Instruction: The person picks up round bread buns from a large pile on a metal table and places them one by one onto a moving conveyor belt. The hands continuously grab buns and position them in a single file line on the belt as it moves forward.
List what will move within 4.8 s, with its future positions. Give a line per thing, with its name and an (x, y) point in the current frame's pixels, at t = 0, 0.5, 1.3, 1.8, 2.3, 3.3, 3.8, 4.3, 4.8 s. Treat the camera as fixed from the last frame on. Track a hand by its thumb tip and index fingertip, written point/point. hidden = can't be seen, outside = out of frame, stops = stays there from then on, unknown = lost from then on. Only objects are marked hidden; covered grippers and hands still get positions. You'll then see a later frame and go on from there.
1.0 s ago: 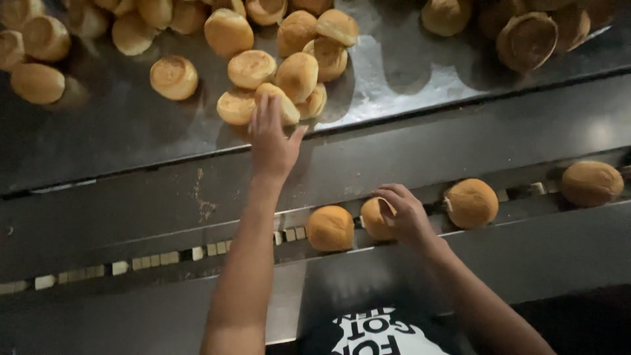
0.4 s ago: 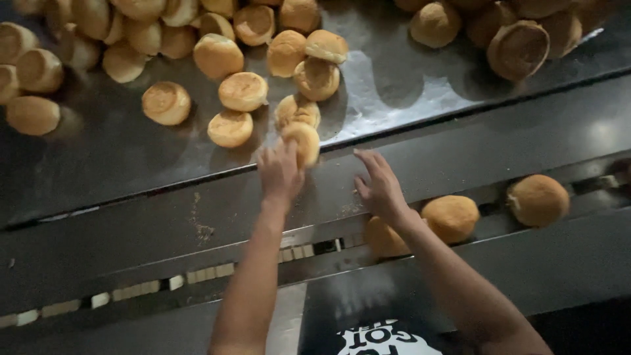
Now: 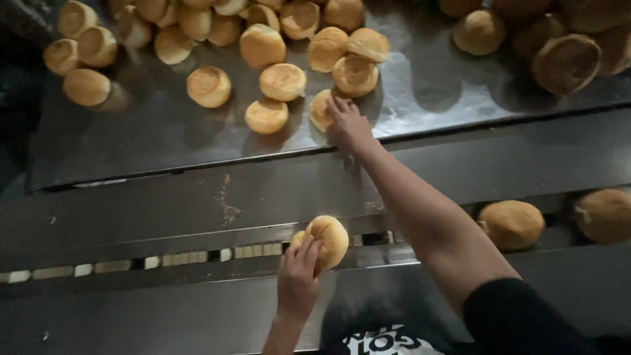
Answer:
round bread bun: (301, 244) (300, 276) (436, 299) outside outside outside outside outside hidden
round bread bun: (327, 242) (277, 239) (316, 258) (394, 242) (456, 207) outside stops
round bread bun: (325, 109) (384, 237) (566, 214) (566, 214) (566, 214) (566, 214) hidden hidden hidden
round bread bun: hidden hidden hidden hidden hidden (465, 276) (547, 286) outside outside
round bread bun: hidden hidden hidden hidden hidden (413, 122) (413, 122) (397, 150) (394, 241)
left hand: (318, 268)/(316, 240) (280, 249)/(279, 247) (308, 267)/(291, 242) (367, 267)/(359, 240) (400, 251)/(395, 232) (339, 228)/(322, 229) (408, 255)/(389, 220) (396, 223)/(383, 206) (340, 144)/(322, 115)
right hand: (332, 129)/(328, 102) (396, 252)/(386, 234) (402, 246)/(402, 228) (526, 154)/(530, 144) (552, 33)/(579, 22) (437, 230)/(420, 202) (438, 179)/(437, 151) (397, 173)/(395, 142) (400, 254)/(385, 238)

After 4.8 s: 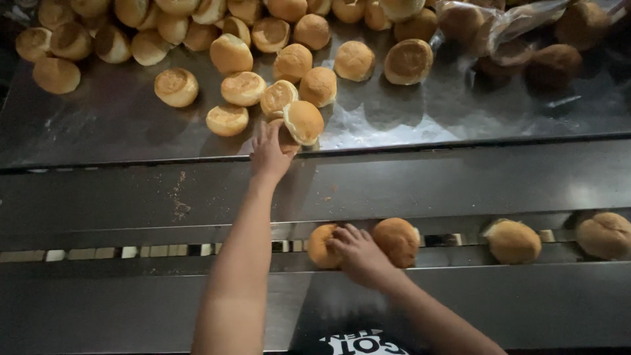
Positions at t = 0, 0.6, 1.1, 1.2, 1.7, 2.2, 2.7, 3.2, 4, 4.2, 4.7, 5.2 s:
round bread bun: (326, 246) (432, 253) (432, 253) (432, 253) (432, 253) (432, 253) hidden hidden hidden hidden hidden hidden
round bread bun: (285, 137) (296, 242) (308, 271) (308, 271) (308, 271) (308, 271) (308, 271) (308, 271) hidden hidden hidden hidden
round bread bun: (304, 121) (303, 144) (274, 215) (258, 240) (275, 259) (342, 321) (342, 321) (342, 321) (342, 321) (342, 321) hidden hidden
round bread bun: (228, 119) (228, 119) (228, 119) (228, 119) (227, 152) (233, 232) (198, 258) (243, 296) stops
round bread bun: (317, 86) (317, 86) (317, 86) (317, 86) (317, 86) (316, 123) (285, 165) (300, 263) (350, 291) stops
round bread bun: (279, 99) (279, 99) (279, 99) (279, 99) (279, 99) (279, 99) (279, 99) (269, 190) (207, 285) (176, 297) stops
round bread bun: hidden hidden hidden hidden (270, 117) (270, 117) (270, 117) (270, 117) (270, 117) (269, 148) (204, 240) (233, 269)
round bread bun: (176, 87) (176, 87) (176, 87) (176, 87) (176, 87) (176, 87) (176, 87) (176, 87) (176, 87) (176, 87) (176, 168) (198, 190)
left hand: (296, 152)/(281, 123) (302, 263)/(304, 241) (290, 249)/(289, 236) (267, 228)/(262, 214) (235, 171)/(223, 144) (242, 244)/(241, 238) (216, 259)/(201, 254) (294, 199)/(281, 166) (273, 253)/(264, 241) (278, 252)/(274, 246) (196, 189)/(164, 172) (178, 202)/(164, 191)
right hand: (341, 261)/(328, 245) (302, 162)/(303, 128) (292, 228)/(282, 204) (288, 251)/(274, 226) (321, 257)/(315, 235) (341, 133)/(352, 100) (319, 163)/(324, 144) (365, 246)/(367, 201) (342, 163)/(347, 129) (305, 143)/(314, 106) (282, 234)/(274, 202) (319, 248)/(316, 217)

